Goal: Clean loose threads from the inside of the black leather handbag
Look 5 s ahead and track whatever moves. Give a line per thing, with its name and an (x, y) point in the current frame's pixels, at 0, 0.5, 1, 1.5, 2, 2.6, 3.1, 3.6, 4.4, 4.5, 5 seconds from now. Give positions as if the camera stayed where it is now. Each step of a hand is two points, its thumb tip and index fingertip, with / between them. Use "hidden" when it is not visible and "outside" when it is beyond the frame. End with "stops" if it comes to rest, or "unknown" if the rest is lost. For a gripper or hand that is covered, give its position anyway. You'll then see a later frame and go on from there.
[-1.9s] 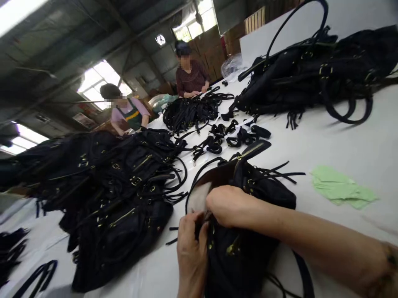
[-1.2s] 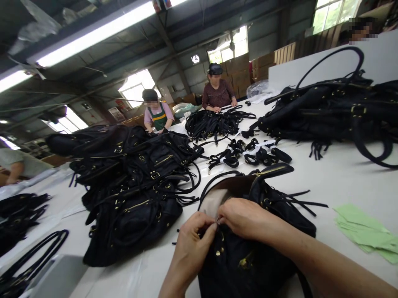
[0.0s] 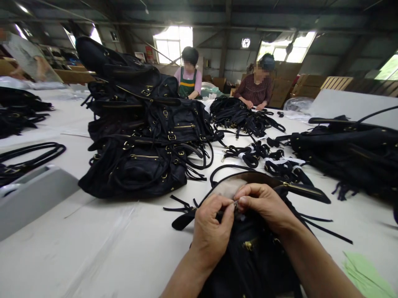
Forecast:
black leather handbag: (252, 240) (252, 241) (252, 242) (265, 241) (266, 242) (262, 237) (260, 229) (224, 193) (259, 205) (251, 206) (249, 223)
left hand: (232, 206)/(237, 211) (230, 206)/(236, 212) (233, 208)/(239, 216) (231, 206)/(234, 210) (235, 207)/(234, 211) (229, 203)/(221, 198) (224, 194)/(213, 192) (199, 155)/(198, 155) (305, 218)/(310, 198) (300, 212)/(302, 197) (340, 206)/(314, 190)
right hand: (237, 199)/(236, 202) (236, 201)/(237, 203) (236, 206)/(239, 208) (237, 205)/(234, 207) (239, 203)/(238, 207) (250, 190)/(248, 196) (282, 202)/(275, 198) (337, 180)/(333, 181) (326, 203)/(315, 198) (327, 204)/(318, 199) (307, 195)/(305, 184)

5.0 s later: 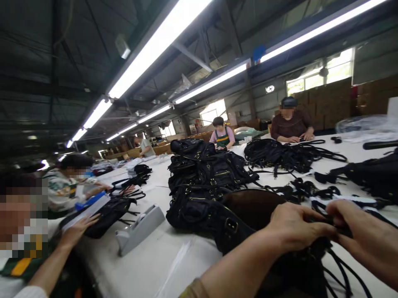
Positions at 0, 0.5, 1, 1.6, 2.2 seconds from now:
black leather handbag: (274, 252) (279, 254) (287, 247) (292, 264) (276, 254)
left hand: (342, 234)/(330, 223) (319, 210)/(315, 222) (274, 203)/(273, 211) (284, 215)/(276, 226) (227, 207)/(224, 218)
right hand: (333, 231)/(328, 219) (324, 229)/(311, 203) (329, 236)/(309, 208) (294, 249)/(284, 233) (281, 222)/(285, 230)

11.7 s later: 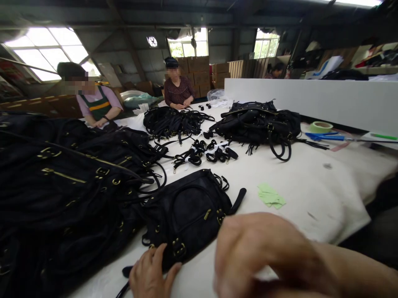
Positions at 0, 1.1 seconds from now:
black leather handbag: (187, 214) (170, 233)
right hand: (227, 288)/(211, 274) (190, 190)/(181, 191)

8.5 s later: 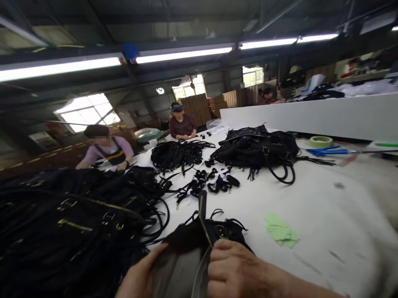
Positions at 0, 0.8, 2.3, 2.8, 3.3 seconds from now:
black leather handbag: (193, 261) (195, 251) (201, 243) (189, 251) (184, 246)
left hand: (155, 266)/(167, 246) (167, 244)/(170, 222) unknown
right hand: outside/(222, 295) (201, 279)/(212, 272) (190, 276)/(192, 282) (194, 240)/(193, 239) (186, 246)/(179, 240)

